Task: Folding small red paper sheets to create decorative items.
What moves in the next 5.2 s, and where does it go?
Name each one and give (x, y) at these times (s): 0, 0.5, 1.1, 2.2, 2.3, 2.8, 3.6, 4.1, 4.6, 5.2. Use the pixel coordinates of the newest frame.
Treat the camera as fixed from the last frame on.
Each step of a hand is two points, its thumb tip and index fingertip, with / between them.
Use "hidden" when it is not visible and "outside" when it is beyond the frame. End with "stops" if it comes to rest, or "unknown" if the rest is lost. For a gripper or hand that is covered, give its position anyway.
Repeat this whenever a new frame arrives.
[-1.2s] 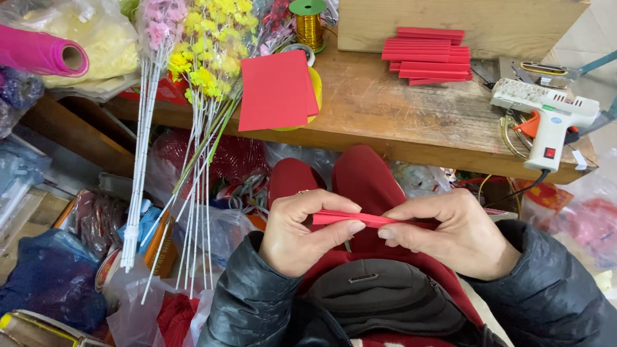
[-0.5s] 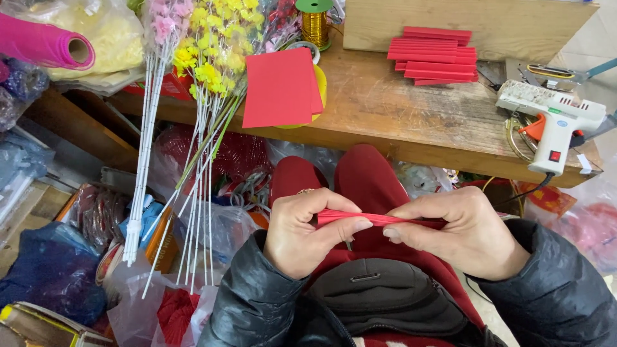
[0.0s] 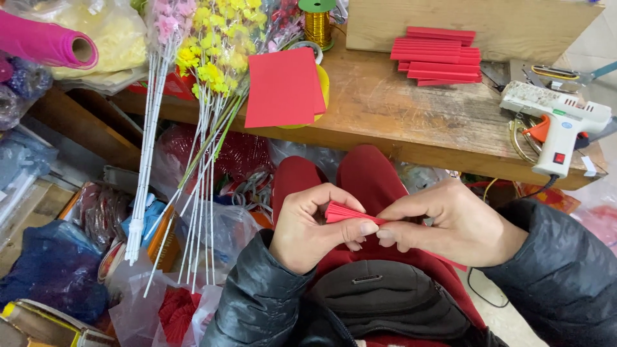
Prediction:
pleated red paper strip: (384, 224) (378, 220) (382, 214) (360, 214) (363, 211) (345, 206) (358, 202) (364, 202) (393, 235) (378, 212)
left hand: (373, 226)/(361, 216) (356, 212)/(362, 209) (366, 214)/(360, 184) (353, 191)/(341, 194) (361, 197)/(351, 185) (348, 192)/(339, 207) (366, 214)/(367, 189) (372, 222)/(360, 217) (397, 242)/(389, 231) (390, 221)/(381, 204)
right hand: (382, 238)/(373, 236) (384, 226)/(375, 231) (384, 223)/(374, 225) (359, 230)/(354, 221) (356, 224)/(354, 227) (364, 239)/(364, 249) (385, 228)/(386, 209) (372, 231)/(364, 231) (375, 224)/(371, 236) (378, 221)/(370, 215)

